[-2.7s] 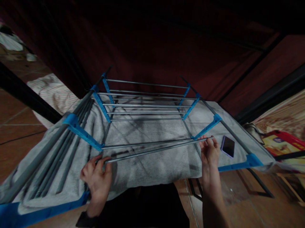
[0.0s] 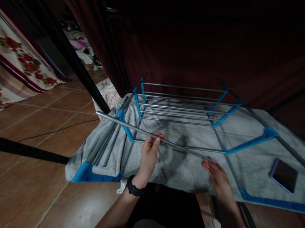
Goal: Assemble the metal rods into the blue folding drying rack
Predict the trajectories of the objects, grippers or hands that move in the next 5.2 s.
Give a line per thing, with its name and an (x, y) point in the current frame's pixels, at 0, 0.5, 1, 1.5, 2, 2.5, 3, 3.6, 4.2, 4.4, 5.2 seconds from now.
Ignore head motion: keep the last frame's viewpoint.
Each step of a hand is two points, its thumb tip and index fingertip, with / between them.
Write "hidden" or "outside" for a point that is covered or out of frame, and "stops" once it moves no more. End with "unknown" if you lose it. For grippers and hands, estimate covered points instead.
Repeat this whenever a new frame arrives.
gray metal rod: (162, 139) (156, 137) (155, 133) (161, 129) (168, 127) (177, 131) (179, 144) (181, 150) (183, 152) (183, 152) (181, 153)
left hand: (160, 137)/(159, 135) (161, 138)/(161, 136) (163, 138)/(164, 135) (168, 140)/(169, 137) (170, 143)/(172, 137) (170, 145)/(171, 141) (170, 151)/(172, 149) (170, 155)/(172, 154) (165, 156)/(168, 154) (161, 155)/(164, 153) (150, 154)/(152, 153)
right hand: (210, 163)/(210, 161) (197, 165)/(197, 162) (184, 174)/(185, 175) (174, 180)/(177, 183) (166, 183)/(162, 183) (169, 172)/(165, 169) (190, 154)/(186, 153) (212, 149)/(211, 145) (210, 150)/(209, 148) (210, 150)/(211, 151) (209, 153)/(211, 158)

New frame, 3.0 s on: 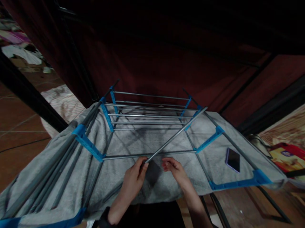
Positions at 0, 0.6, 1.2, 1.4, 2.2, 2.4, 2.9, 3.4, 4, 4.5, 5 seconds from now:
gray metal rod: (155, 154) (159, 159) (161, 161) (161, 161) (159, 162) (159, 162) stops
left hand: (147, 164)/(148, 161) (148, 168)/(150, 166) (142, 170)/(145, 167) (138, 170)/(141, 167) (126, 172)/(128, 170) (122, 171)/(124, 169) (119, 172)/(122, 169) (122, 173)/(123, 169) (119, 173)/(121, 171) (124, 172)/(124, 170) (122, 171)/(120, 170)
right hand: (166, 162)/(163, 161) (184, 152)/(183, 149) (183, 153)/(183, 152) (183, 154)/(184, 154) (183, 157)/(185, 161) (183, 157)/(185, 162) (182, 159)/(185, 163) (182, 161)/(185, 159) (184, 161)/(187, 164) (184, 161)/(185, 159) (185, 159)/(185, 160)

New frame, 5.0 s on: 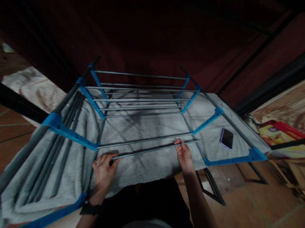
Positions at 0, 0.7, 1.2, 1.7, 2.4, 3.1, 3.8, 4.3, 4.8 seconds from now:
left hand: (118, 158)/(117, 157) (116, 158)/(115, 155) (112, 156)/(109, 156) (108, 155)/(101, 153) (106, 153)/(106, 154) (122, 152)/(120, 154) (126, 152)/(124, 153) (133, 151)/(131, 151) (139, 149)/(138, 149)

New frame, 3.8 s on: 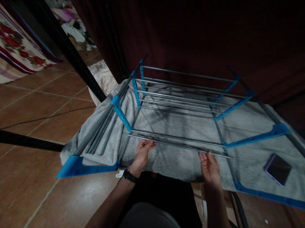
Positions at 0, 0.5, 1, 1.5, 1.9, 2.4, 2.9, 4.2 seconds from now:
left hand: (154, 141)/(151, 140) (161, 141)/(158, 141) (166, 142)/(164, 141) (167, 142)/(164, 141) (166, 143)/(163, 141) (163, 141)/(159, 144) (153, 138)/(152, 140) (141, 137)/(135, 134)
right hand: (209, 152)/(211, 156) (207, 153)/(210, 155) (209, 152)/(210, 155) (209, 151)/(209, 155) (207, 151)/(209, 152) (211, 151)/(209, 150) (220, 153)/(220, 154) (223, 158)/(230, 161)

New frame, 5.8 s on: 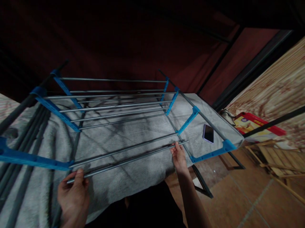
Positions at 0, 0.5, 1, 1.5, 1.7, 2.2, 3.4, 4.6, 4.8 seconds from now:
gray metal rod: (139, 158) (139, 158) (139, 158) (139, 156) (139, 157) (136, 159) (128, 145) (159, 133) (155, 142)
right hand: (176, 143)/(177, 145) (174, 143)/(175, 144) (174, 146)/(175, 145) (174, 145)/(174, 146) (173, 146)/(173, 146) (173, 147)/(174, 148) (171, 147)/(170, 149) (165, 151)/(165, 150) (168, 150)/(168, 149)

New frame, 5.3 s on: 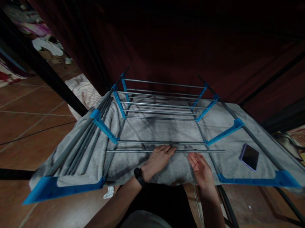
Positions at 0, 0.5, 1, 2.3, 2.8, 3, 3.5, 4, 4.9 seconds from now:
left hand: (172, 155)/(175, 151) (165, 156)/(172, 153) (153, 156)/(162, 151) (129, 152)/(131, 150) (125, 151)/(123, 149) (124, 150)/(120, 149) (119, 149)/(113, 150) (119, 148)/(113, 150) (120, 148)/(117, 152)
right hand: (197, 156)/(198, 155) (196, 155)/(196, 155) (201, 154)/(202, 156) (200, 154)/(202, 152) (203, 151)/(206, 151) (204, 150)/(205, 152) stops

